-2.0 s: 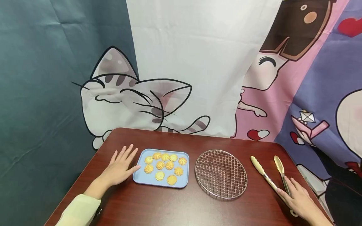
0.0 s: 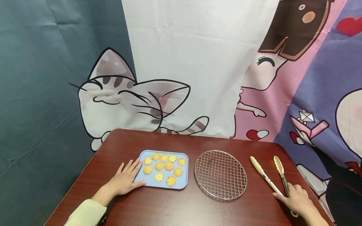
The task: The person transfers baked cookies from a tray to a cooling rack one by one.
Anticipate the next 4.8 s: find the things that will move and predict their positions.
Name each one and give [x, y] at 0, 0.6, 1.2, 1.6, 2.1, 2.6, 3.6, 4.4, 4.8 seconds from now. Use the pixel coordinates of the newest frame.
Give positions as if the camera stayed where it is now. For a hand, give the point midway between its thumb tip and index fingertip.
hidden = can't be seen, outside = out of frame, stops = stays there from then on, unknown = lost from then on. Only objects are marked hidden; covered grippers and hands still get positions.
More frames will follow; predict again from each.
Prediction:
metal tongs with pale yellow tips: [274, 180] [274, 179] [275, 179] [276, 177] [277, 173] [275, 169] [247, 173] [228, 179] [223, 180]
right hand: [282, 192] [282, 193] [284, 189] [285, 187] [284, 181] [282, 175] [253, 178] [234, 184] [228, 186]

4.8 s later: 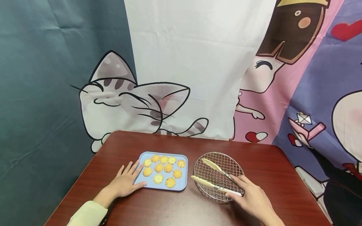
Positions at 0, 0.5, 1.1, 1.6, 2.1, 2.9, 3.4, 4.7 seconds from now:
metal tongs with pale yellow tips: [222, 181] [216, 182] [211, 181] [206, 179] [202, 178] [199, 176] [197, 175] [197, 173]
right hand: [227, 187] [222, 187] [217, 186] [211, 184] [208, 183] [204, 179] [202, 178] [201, 176]

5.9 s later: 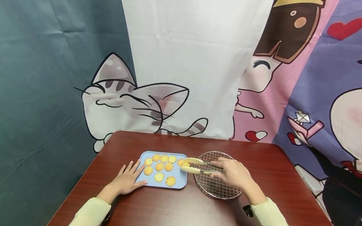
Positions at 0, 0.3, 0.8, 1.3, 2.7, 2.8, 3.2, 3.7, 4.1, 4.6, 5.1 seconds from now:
metal tongs with pale yellow tips: [204, 168] [210, 167] [217, 166] [223, 166] [233, 166] [234, 166] [236, 168] [237, 168] [234, 164] [234, 163] [237, 165]
golden swirl cookie: [185, 165] [189, 163] [196, 162] [203, 161] [215, 157] stops
right hand: [211, 171] [215, 170] [222, 170] [229, 170] [239, 170] [240, 170] [242, 171] [244, 172] [240, 168] [240, 167] [244, 169]

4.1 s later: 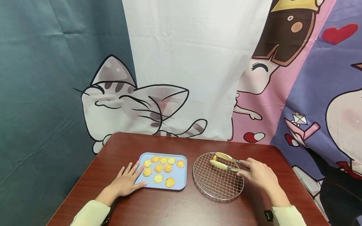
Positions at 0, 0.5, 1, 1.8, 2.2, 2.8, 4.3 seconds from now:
metal tongs with pale yellow tips: [233, 165] [233, 164] [236, 166] [244, 168] [243, 167] [231, 164] [206, 163]
golden swirl cookie: [215, 158] [215, 157] [217, 158] [223, 161] stops
right hand: [239, 169] [239, 167] [242, 170] [249, 172] [248, 172] [237, 168] [211, 166]

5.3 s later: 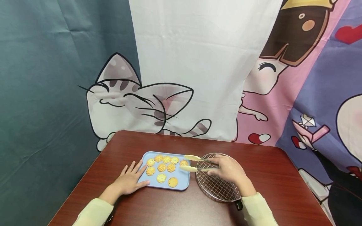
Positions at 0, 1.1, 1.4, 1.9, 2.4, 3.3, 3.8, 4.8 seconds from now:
metal tongs with pale yellow tips: [203, 164] [200, 164] [200, 164] [203, 163] [210, 163] [229, 168] [239, 171] [254, 177]
golden swirl cookie: [184, 163] [184, 163] [183, 163] [185, 162] [191, 161] [208, 162] [218, 165] [233, 170]
right hand: [207, 167] [204, 166] [205, 166] [208, 166] [216, 166] [235, 171] [246, 177] [262, 184]

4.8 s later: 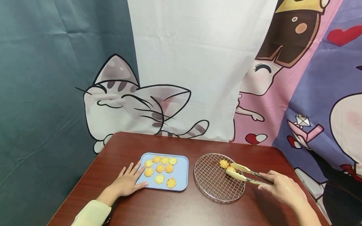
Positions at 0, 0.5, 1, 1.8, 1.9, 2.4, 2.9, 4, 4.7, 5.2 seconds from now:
metal tongs with pale yellow tips: [251, 176] [252, 176] [252, 176] [250, 176] [248, 175] [238, 173] [227, 170] [204, 167] [195, 168] [192, 169]
right hand: [259, 183] [260, 183] [260, 183] [257, 182] [255, 182] [244, 178] [232, 174] [210, 170] [200, 171] [196, 173]

